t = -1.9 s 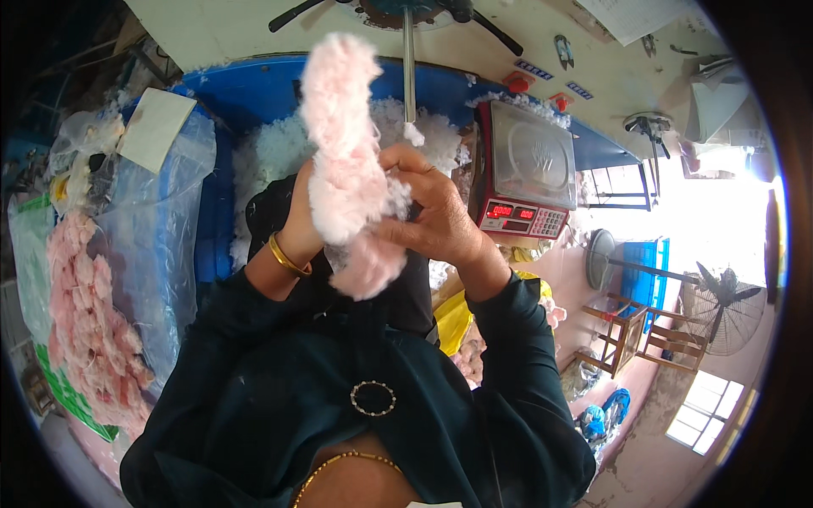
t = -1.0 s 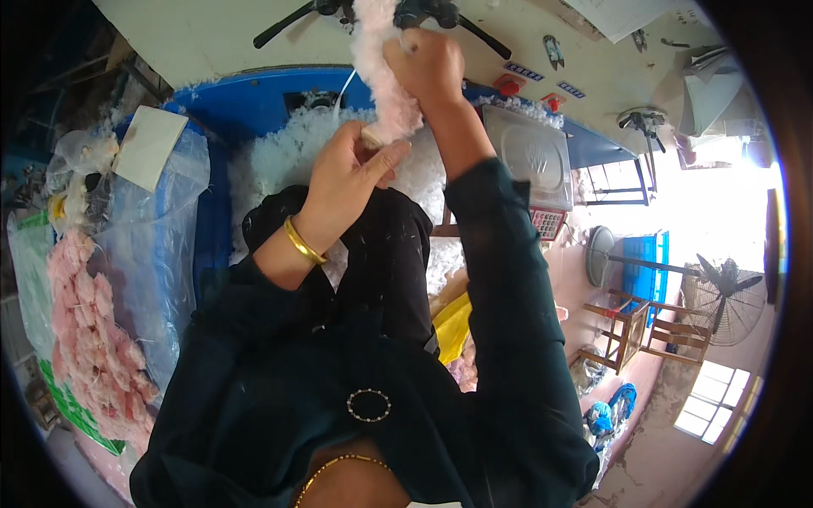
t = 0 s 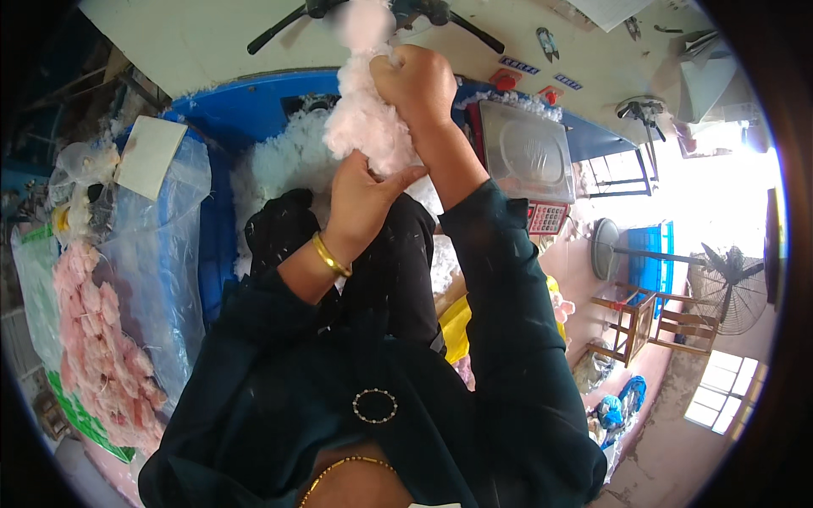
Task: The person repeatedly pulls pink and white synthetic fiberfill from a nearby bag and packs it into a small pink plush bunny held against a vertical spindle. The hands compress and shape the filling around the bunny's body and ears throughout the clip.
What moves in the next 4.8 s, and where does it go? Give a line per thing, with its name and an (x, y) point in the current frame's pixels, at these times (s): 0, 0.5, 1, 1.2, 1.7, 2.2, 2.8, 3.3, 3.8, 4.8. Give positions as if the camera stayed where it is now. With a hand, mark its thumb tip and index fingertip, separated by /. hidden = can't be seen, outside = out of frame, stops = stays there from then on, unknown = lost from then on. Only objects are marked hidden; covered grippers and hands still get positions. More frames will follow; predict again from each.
pink plush bunny: (366, 102) (359, 88) (388, 166) (388, 173) (378, 167) (360, 175) (365, 185) (357, 188) (362, 196) (377, 214)
left hand: (402, 165)/(399, 158) (373, 128)/(375, 103) (369, 181)/(391, 128) (370, 200)/(382, 138) (370, 190)/(367, 170) (347, 183)/(349, 175) (358, 190)/(364, 181) (353, 191)/(363, 180) (352, 201)/(362, 192) (391, 226)/(384, 221)
right hand: (375, 66)/(390, 72) (370, 67)/(387, 76) (387, 138)/(399, 140) (388, 177)/(390, 168) (372, 196)/(415, 138) (366, 171)/(390, 150) (360, 182)/(387, 145) (348, 191)/(374, 153) (366, 180)/(379, 167) (399, 237)/(407, 217)

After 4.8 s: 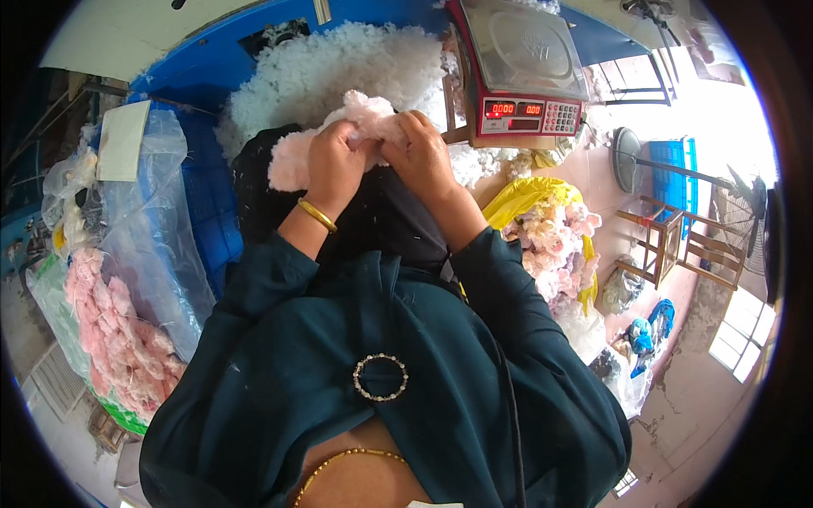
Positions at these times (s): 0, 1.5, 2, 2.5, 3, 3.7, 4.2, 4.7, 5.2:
left hand: (373, 138)/(365, 134) (363, 141)/(364, 137) (362, 147)/(362, 148) (372, 148)/(352, 158) (366, 150)/(365, 155) (369, 145)/(369, 145) (362, 153)/(362, 148) (362, 150)/(360, 147) (365, 140)/(364, 142)

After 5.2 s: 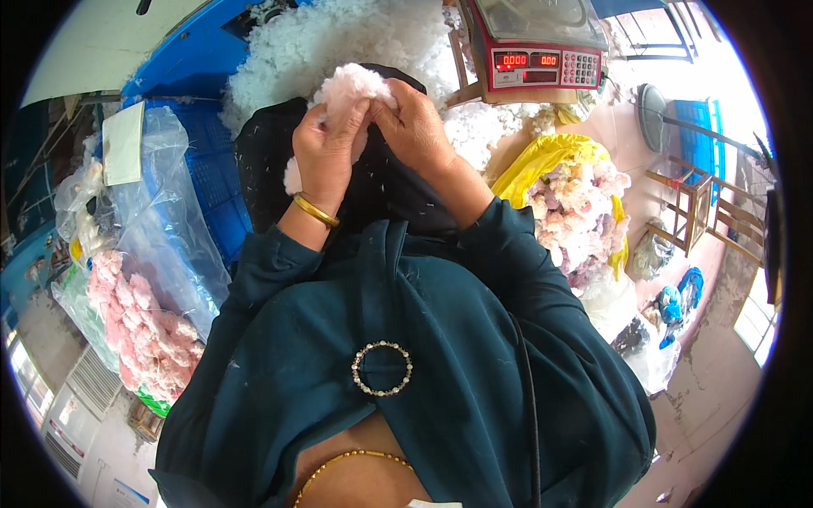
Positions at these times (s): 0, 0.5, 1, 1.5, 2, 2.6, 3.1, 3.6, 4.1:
pink plush bunny: (349, 99) (363, 107) (367, 113) (351, 113) (357, 126) (352, 139) (347, 149) (345, 163) (346, 146)
left hand: (360, 105)/(361, 107) (358, 98)/(365, 102) (354, 101)/(363, 108) (372, 144)/(365, 122) (367, 152)/(363, 130) (352, 147)/(351, 136) (353, 162)/(348, 147) (334, 158)/(351, 139) (373, 170)/(358, 147)
right hand: (371, 102)/(382, 101) (369, 92)/(374, 94) (372, 89)/(373, 97) (370, 84)/(395, 86) (380, 74)/(383, 81) (368, 96)/(374, 95) (361, 102)/(371, 99) (357, 114)/(367, 108) (364, 107)/(360, 88)

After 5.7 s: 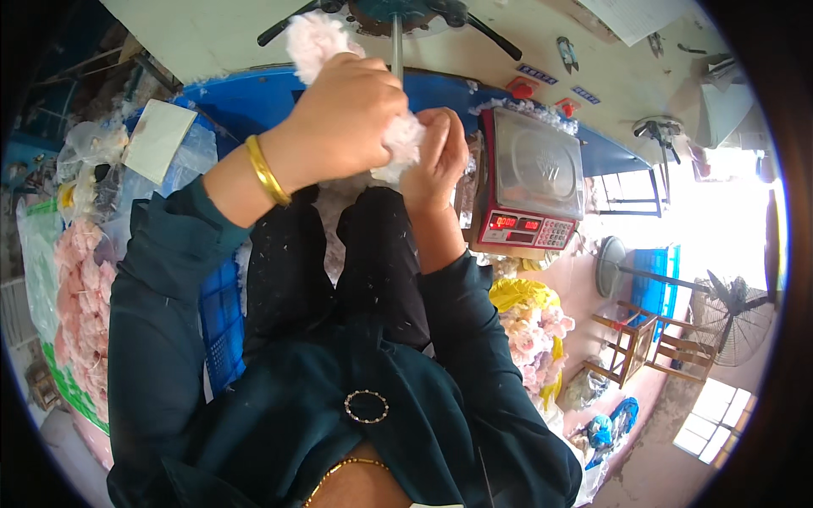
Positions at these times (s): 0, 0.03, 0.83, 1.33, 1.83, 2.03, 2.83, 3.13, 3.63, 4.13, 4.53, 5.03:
pink plush bunny: (362, 95) (361, 94) (376, 108) (377, 107) (389, 108) (398, 114) (394, 106) (375, 139) (366, 191) (371, 243) (357, 278) (350, 304)
left hand: (376, 141)/(383, 122) (378, 142)/(387, 123) (366, 126)/(383, 92) (370, 118)/(400, 84) (375, 138)/(407, 123) (381, 135)/(411, 123) (376, 140)/(410, 114) (388, 197)/(358, 158) (348, 244)/(341, 211) (337, 288)/(340, 255) (321, 304)/(335, 274) (334, 333)/(328, 318)
right hand: (437, 119)/(421, 128) (440, 121)/(423, 129) (425, 92)/(420, 114) (426, 89)/(408, 111) (405, 79)/(396, 101) (400, 78)/(380, 89) (398, 68)/(378, 82) (422, 124)/(405, 141) (363, 220)/(380, 201) (349, 279)/(361, 284) (349, 293)/(356, 299) (357, 310)/(364, 332)

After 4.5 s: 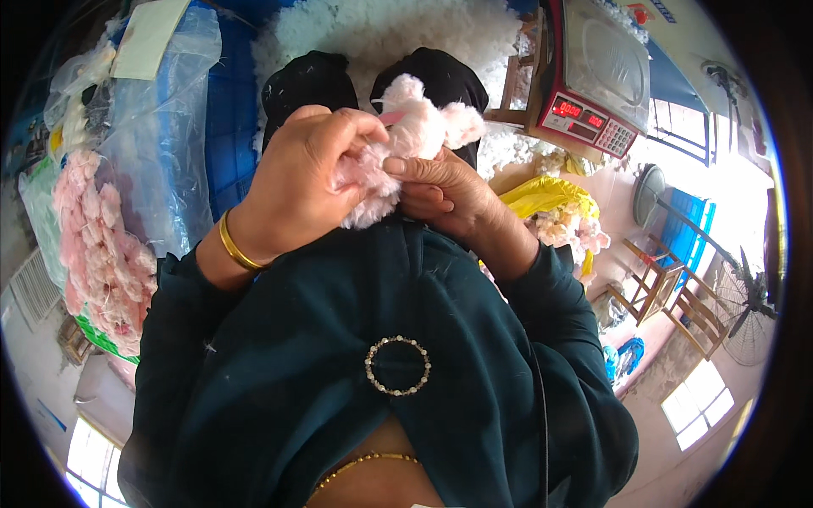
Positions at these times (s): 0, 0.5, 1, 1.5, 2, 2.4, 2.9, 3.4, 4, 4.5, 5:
pink plush bunny: (404, 142) (391, 178) (390, 182) (387, 189) (389, 154) (311, 62) (268, 37) (287, 32) (308, 94) (376, 183) (372, 168)
thin metal rod: outside outside outside outside outside outside outside (426, 48) (420, 148) (430, 218) (425, 216)
left hand: (353, 177)/(374, 135) (368, 217)/(362, 197) (367, 230)/(360, 209) (375, 237)/(360, 218) (355, 185)/(340, 167) (276, 86)/(260, 84) (219, 60)/(219, 53) (215, 59)/(234, 41) (261, 143)/(238, 120) (326, 222)/(318, 169) (322, 233)/(312, 175)
right hand: (393, 161)/(402, 170) (398, 187)/(408, 216) (396, 199)/(390, 204) (392, 214)/(385, 218) (395, 148)/(394, 168) outside outside/(523, 2) (528, 119)/(535, 118) (496, 176)/(501, 180) (448, 221)/(450, 222) (451, 230)/(458, 232)

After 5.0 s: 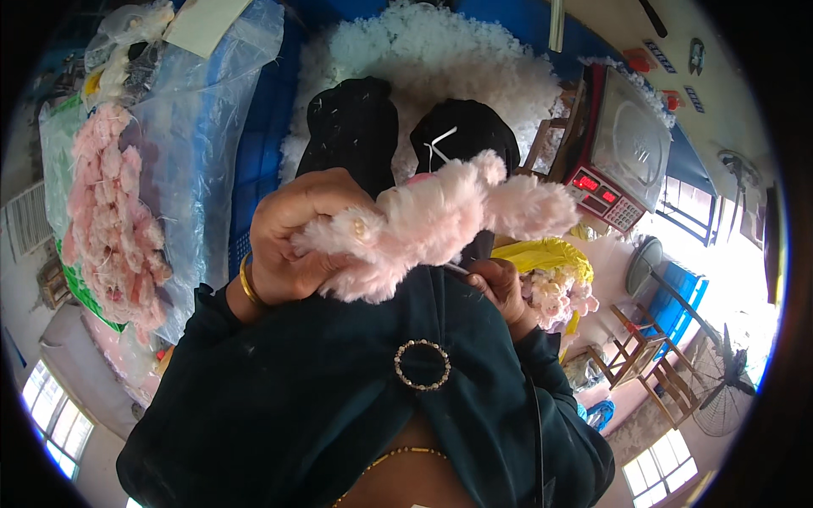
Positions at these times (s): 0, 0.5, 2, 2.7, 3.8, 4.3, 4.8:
pink plush bunny: (426, 222) (428, 235) (429, 256) (402, 201) (405, 86) (474, 75) outside
thin metal rod: (455, 268) (456, 278) hidden outside outside stops
left hand: (368, 269)/(372, 216) (372, 282)/(379, 236) (357, 249)/(370, 225) (352, 201)/(346, 183) (369, 108)/(365, 95) (479, 142)/(480, 145) (530, 32)/(531, 51)
right hand: (464, 278)/(469, 280) (459, 284)/(460, 292) (425, 282)/(431, 288) outside (444, 114)/(450, 119) (493, 102)/(500, 93) outside

